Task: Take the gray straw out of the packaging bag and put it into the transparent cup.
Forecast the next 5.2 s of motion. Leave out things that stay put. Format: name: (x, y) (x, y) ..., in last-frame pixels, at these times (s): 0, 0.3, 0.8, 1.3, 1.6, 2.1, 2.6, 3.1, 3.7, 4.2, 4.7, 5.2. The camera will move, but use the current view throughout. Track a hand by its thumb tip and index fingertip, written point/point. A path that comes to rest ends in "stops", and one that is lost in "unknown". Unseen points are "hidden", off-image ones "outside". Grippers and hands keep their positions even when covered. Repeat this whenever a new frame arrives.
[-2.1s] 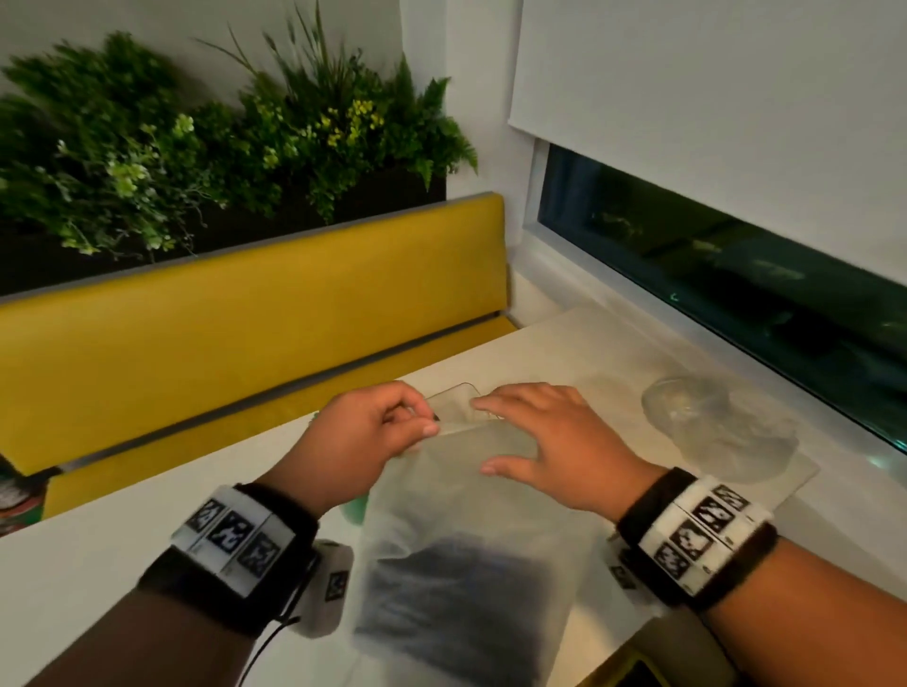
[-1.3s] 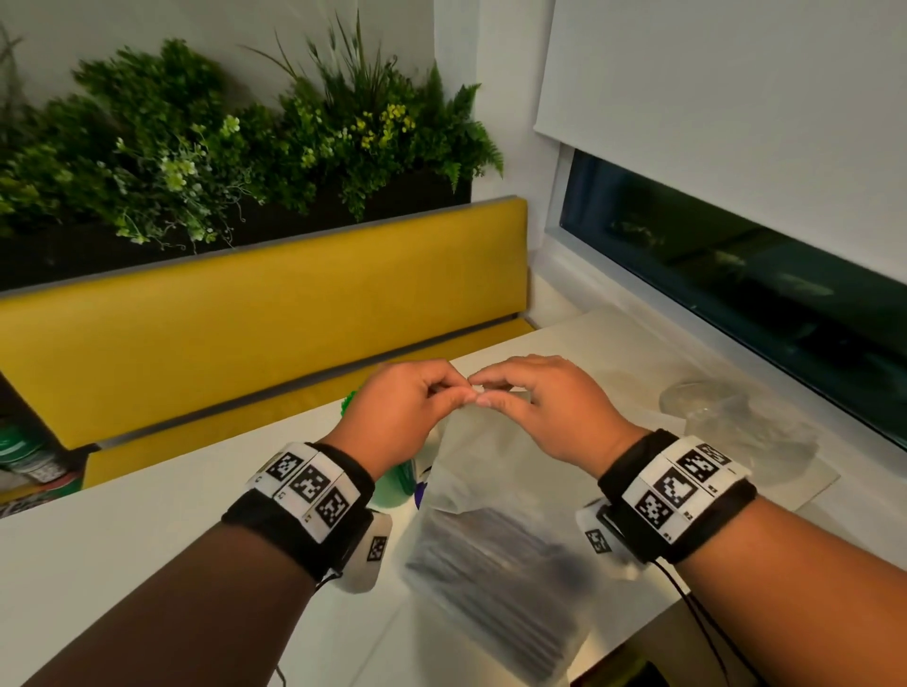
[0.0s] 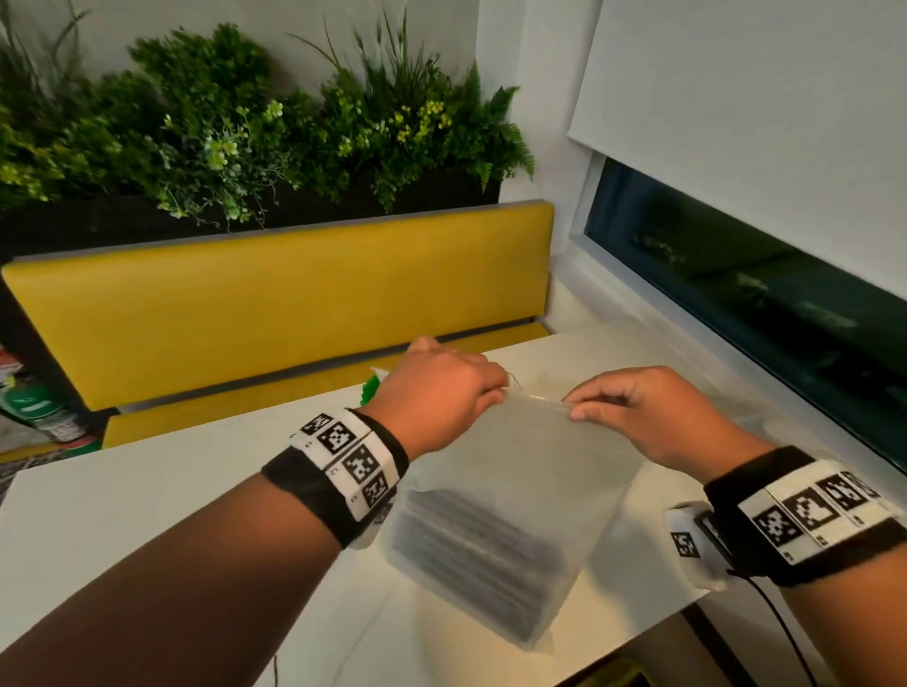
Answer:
translucent packaging bag: (513, 510) (506, 504) (539, 493) (507, 535) (506, 519) (509, 490) (494, 538) (481, 575) (488, 565) (505, 557) (499, 559) (497, 543)
bundle of wrapped gray straws: hidden hidden hidden hidden hidden hidden hidden hidden (508, 536) (526, 501) (479, 366) (498, 390)
left hand: (503, 390)/(502, 387) (498, 386)/(499, 385) (485, 521)/(480, 529) (462, 442)/(464, 455) (464, 439)/(460, 445) (516, 484)/(516, 476) (465, 569)/(471, 491) (507, 562)/(495, 558) (498, 540)/(491, 526) (525, 512)/(532, 504) (514, 343)/(499, 347) (513, 384)/(504, 357)
right hand: (569, 415)/(560, 410) (622, 440)/(618, 429) (606, 392)/(591, 398) (559, 502)/(562, 471) (598, 476)/(602, 469) (541, 433)/(527, 427) (528, 493)/(531, 503) (539, 537)/(510, 544) (534, 564)/(513, 495) (556, 519)/(532, 503) (566, 538)/(543, 530) (547, 523)/(540, 520)

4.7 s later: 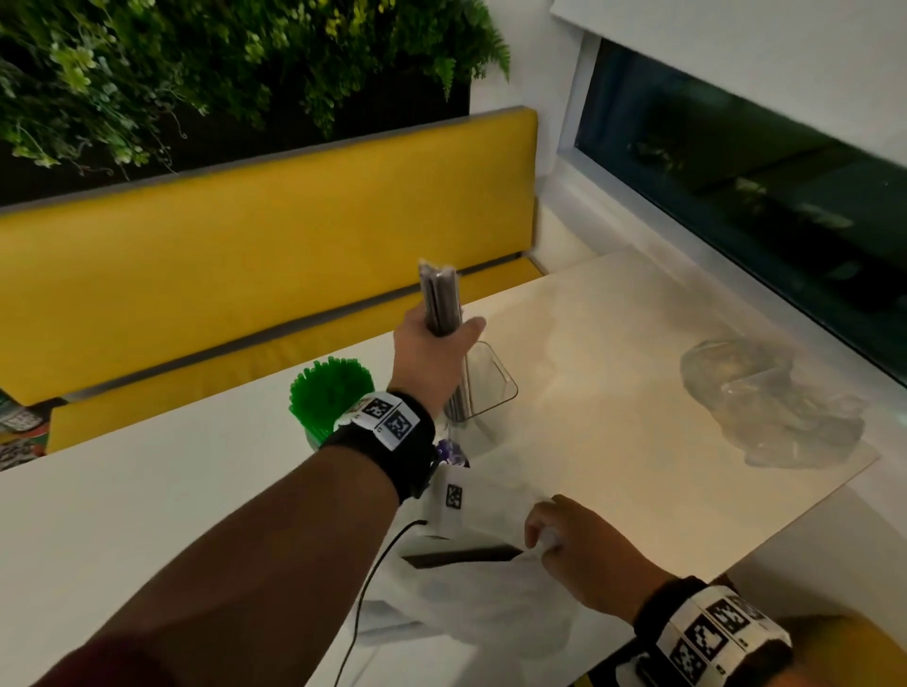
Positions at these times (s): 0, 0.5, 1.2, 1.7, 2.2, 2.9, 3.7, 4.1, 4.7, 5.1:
translucent packaging bag: (479, 584) (475, 565) (464, 617) (481, 547) (484, 580) (480, 574) (485, 586) (457, 538) stops
bundle of wrapped gray straws: (446, 337) (468, 373) (465, 380) (465, 380) (465, 380) hidden hidden hidden hidden hidden
bundle of wrapped gray straws: hidden hidden (494, 555) (506, 546) (442, 319) (465, 365) (465, 365) hidden hidden hidden
bundle of wrapped gray straws: hidden hidden hidden hidden hidden hidden (508, 541) (416, 304) (464, 355) hidden
left hand: (483, 315)/(464, 320) (480, 382)/(466, 344) (485, 585)/(484, 569) (508, 575)/(515, 564) (467, 287)/(453, 296) (498, 535)/(499, 520) (509, 575)/(518, 551) (456, 273)/(456, 268) (497, 348)/(423, 271) (519, 343)/(502, 325)
right hand: (559, 553)/(530, 548) (535, 538)/(526, 536) (520, 554)/(491, 548) (551, 503)/(571, 493) (562, 542)/(547, 523) (543, 534)/(510, 505) (544, 516)/(544, 512) (547, 479)/(510, 404) (527, 460)/(487, 398) (527, 460)/(484, 397)

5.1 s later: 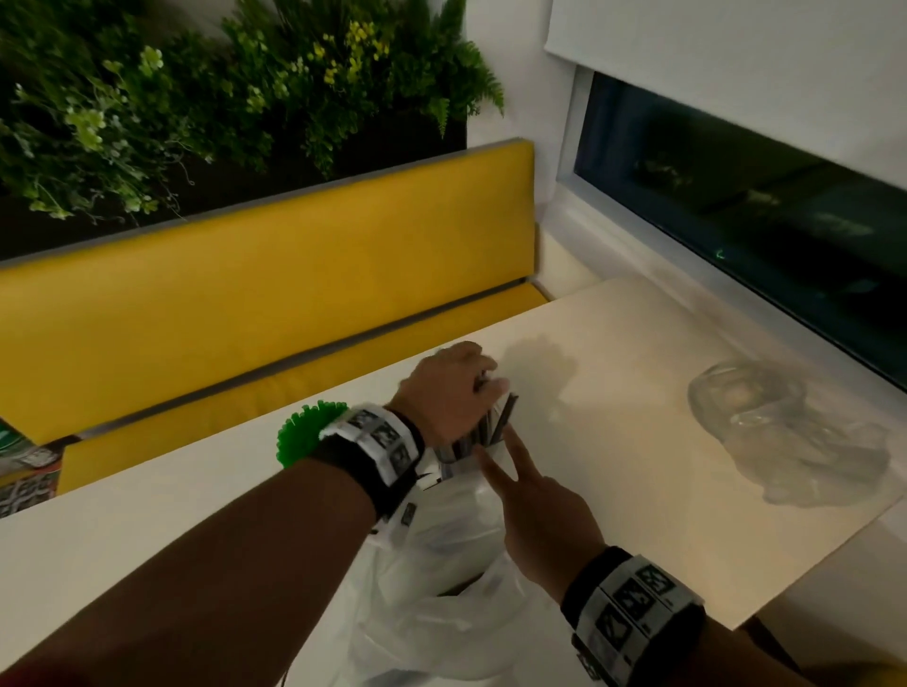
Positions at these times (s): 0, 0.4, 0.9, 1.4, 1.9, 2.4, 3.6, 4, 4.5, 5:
translucent packaging bag: (439, 588) (439, 588) (439, 588) (464, 606) outside (478, 674) (450, 581) stops
bundle of wrapped gray straws: hidden hidden hidden hidden (494, 638) (509, 588) hidden hidden hidden hidden
left hand: (509, 383)/(493, 362) (499, 417)/(492, 409) (487, 392)/(486, 351) (510, 581)/(513, 577) (498, 647)/(477, 634) (509, 647)/(511, 636) (542, 356)/(506, 289) (527, 415)/(533, 385) (536, 375)/(515, 325) (503, 396)/(490, 372)
right hand: (521, 505)/(475, 439) (523, 508)/(475, 440) (522, 506)/(478, 439) (523, 555)/(505, 500) (522, 619)/(490, 618) (547, 579)/(526, 526) (525, 498)/(493, 424) stops

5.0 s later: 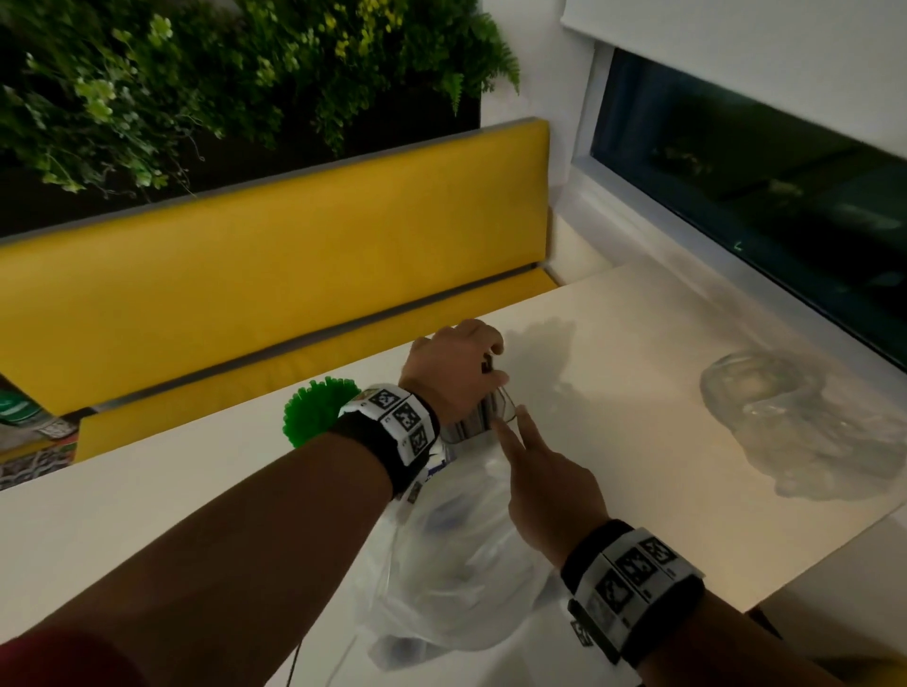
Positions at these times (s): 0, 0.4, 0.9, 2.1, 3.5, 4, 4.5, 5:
translucent packaging bag: (456, 559) (475, 592) (471, 641) (452, 578) (493, 558) stops
bundle of wrapped gray straws: hidden hidden (478, 601) (381, 523) (412, 330) (453, 392) hidden hidden
left hand: (510, 376)/(498, 352) (489, 545)/(500, 536) (486, 597)/(473, 582) (415, 552)/(419, 522) (436, 310)/(435, 308) (496, 416)/(438, 318) (529, 380)/(507, 332) (506, 349)/(495, 309)
right hand: (531, 480)/(497, 410) (515, 525)/(499, 445) (545, 620)/(525, 599) (524, 551)/(506, 541) (502, 429)/(499, 434) (506, 430)/(503, 436) (501, 429)/(510, 419) (498, 434)/(501, 427)

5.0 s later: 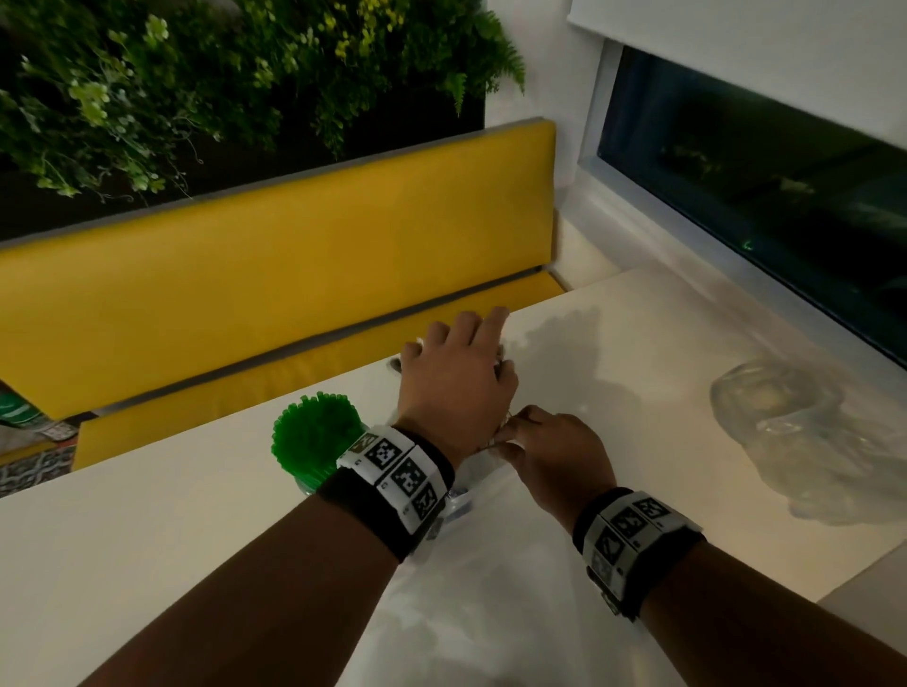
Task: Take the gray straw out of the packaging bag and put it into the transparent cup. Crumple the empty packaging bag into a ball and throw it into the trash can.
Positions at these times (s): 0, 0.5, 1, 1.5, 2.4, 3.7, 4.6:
translucent packaging bag: (489, 595) (489, 595) (489, 595) hidden hidden hidden (704, 481)
left hand: (506, 365)/(495, 322) (527, 393)/(494, 352) (533, 400)/(492, 345) unknown

